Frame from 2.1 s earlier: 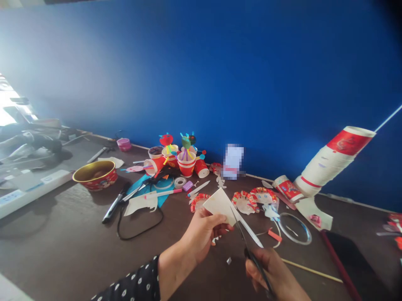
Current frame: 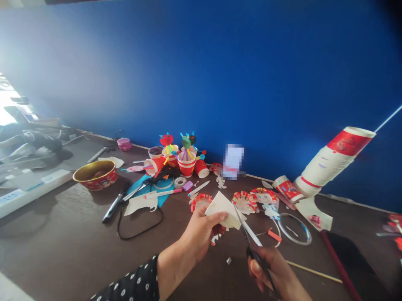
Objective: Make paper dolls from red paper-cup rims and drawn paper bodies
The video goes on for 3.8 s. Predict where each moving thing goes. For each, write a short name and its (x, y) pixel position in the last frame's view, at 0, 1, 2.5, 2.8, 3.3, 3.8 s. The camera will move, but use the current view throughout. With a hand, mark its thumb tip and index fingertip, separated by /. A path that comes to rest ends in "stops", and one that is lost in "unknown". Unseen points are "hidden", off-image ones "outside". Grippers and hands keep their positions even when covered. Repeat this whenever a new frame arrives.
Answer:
white paper piece: (222, 210) (222, 210) (221, 205) (220, 203) (222, 200) (222, 199)
right hand: (250, 259)/(256, 279) (248, 257)/(253, 276) (238, 257)/(253, 275) (238, 256)/(247, 275) (239, 256)/(253, 275) (240, 256)/(253, 277)

